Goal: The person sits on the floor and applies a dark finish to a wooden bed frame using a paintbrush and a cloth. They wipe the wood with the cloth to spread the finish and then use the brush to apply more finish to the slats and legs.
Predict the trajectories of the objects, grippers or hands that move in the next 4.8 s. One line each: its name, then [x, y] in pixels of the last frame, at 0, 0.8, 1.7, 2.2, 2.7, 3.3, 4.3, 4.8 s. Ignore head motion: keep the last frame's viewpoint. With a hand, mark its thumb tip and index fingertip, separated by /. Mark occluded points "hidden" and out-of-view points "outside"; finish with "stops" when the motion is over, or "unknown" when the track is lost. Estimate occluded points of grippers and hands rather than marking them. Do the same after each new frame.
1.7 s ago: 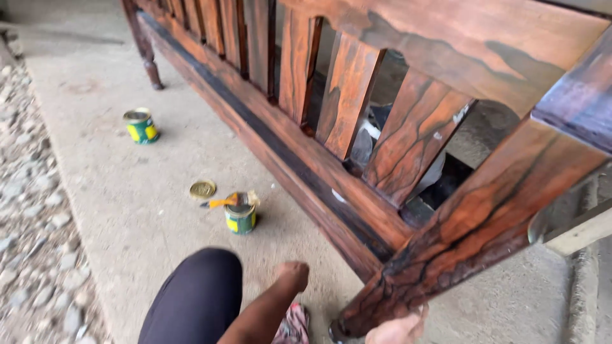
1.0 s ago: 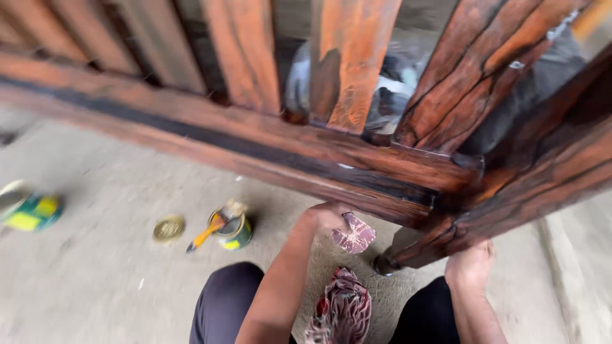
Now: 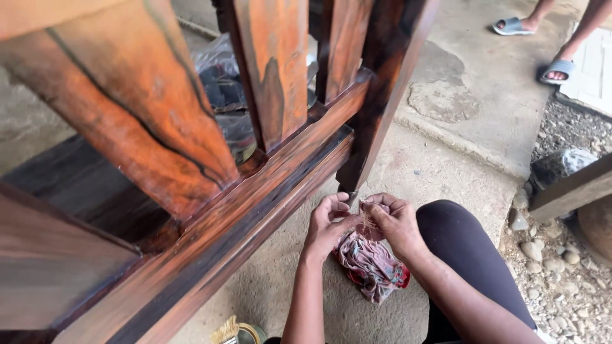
small maroon piece of sandpaper: [369, 220] [366, 171] [368, 158] [366, 153] [370, 151] [357, 161] stops
left hand: [358, 217]/[352, 201] [361, 192]/[348, 175] [348, 162]/[365, 137] [346, 160]/[365, 139] [356, 145]/[367, 133] [330, 157]/[358, 143] [330, 160]/[358, 142] [325, 164]/[355, 143]
right hand: [368, 206]/[363, 207] [366, 167]/[361, 167] [371, 151]/[364, 152] [390, 125]/[384, 130] [392, 132]/[375, 132] [389, 135]/[371, 138] stops

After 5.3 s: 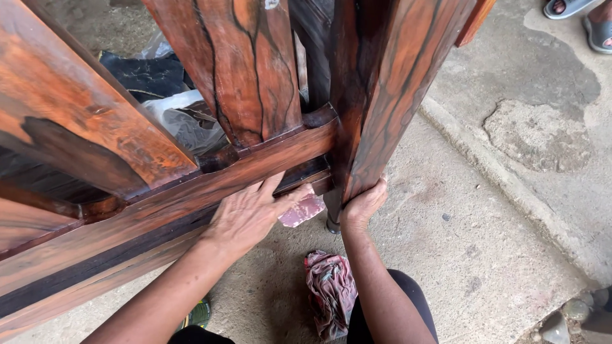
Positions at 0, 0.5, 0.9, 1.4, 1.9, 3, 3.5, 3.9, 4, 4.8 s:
small maroon piece of sandpaper: [302, 208] [304, 206] [296, 207] [281, 214] [293, 209] [304, 217] [296, 212] [321, 201] [314, 205] [293, 213]
left hand: [267, 201]/[311, 183] [272, 201]/[310, 183] [262, 202]/[306, 184] [244, 211]/[295, 189] [261, 206]/[303, 186] [278, 217]/[313, 206] [271, 211]/[299, 189] [294, 199]/[320, 178] [285, 203]/[314, 181] [260, 210]/[296, 186]

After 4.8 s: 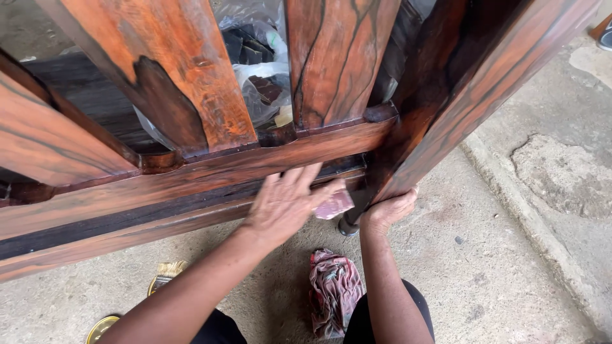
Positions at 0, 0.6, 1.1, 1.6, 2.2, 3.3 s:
small maroon piece of sandpaper: [334, 203] [357, 196] [358, 197] [357, 196] [348, 200] hidden
left hand: [303, 194]/[341, 178] [333, 191]/[361, 175] [335, 191]/[362, 175] [331, 191]/[359, 174] [322, 196]/[353, 175] [294, 298]/[299, 276]

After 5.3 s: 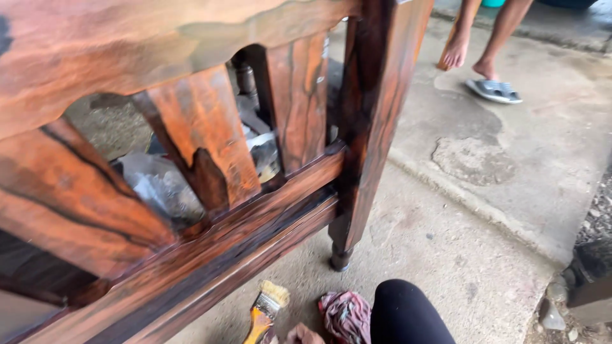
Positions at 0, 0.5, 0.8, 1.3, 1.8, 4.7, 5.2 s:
paintbrush with yellow handle: hidden [291, 313] [319, 307] [333, 235] [338, 239] [331, 236] [304, 216]

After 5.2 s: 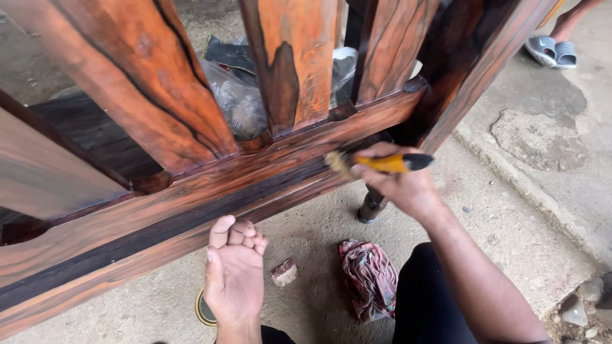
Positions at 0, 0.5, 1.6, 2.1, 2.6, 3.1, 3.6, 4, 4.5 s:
paintbrush with yellow handle: [378, 163] [285, 205] [494, 216] [336, 234] [368, 203] [303, 223] [243, 270] [299, 240] [217, 288]
left hand: [209, 252]/[232, 221] [178, 244]/[177, 237] [381, 273]/[375, 243] [199, 248]/[219, 229] [178, 257]/[196, 222] [182, 252]/[199, 221] [190, 255]/[200, 226] [183, 256]/[196, 235] [191, 266]/[201, 238]
right hand: [363, 165]/[369, 153] [272, 206]/[278, 201] [467, 200]/[471, 197] [319, 228]/[323, 213] [360, 204]/[353, 193] [299, 228]/[293, 217] [246, 260]/[222, 248] [288, 235]/[286, 229] [210, 281]/[190, 266]

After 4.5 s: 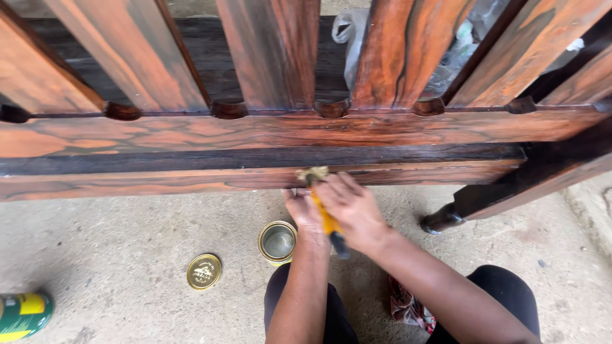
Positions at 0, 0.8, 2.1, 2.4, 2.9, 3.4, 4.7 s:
paintbrush with yellow handle: [325, 212] [512, 220] [543, 176] [456, 176] [293, 181] [234, 183] [572, 212]
left hand: [281, 194]/[299, 175] [295, 180]/[315, 166] [295, 176]/[315, 156] [290, 178]/[313, 160] [280, 186]/[300, 161] [282, 185]/[303, 180] [291, 181]/[316, 159]
right hand: [319, 205]/[314, 184] [494, 198]/[503, 199] [530, 174]/[536, 157] [468, 182]/[461, 160] [297, 187]/[290, 168] [221, 190]/[221, 178] [543, 180]/[552, 189]

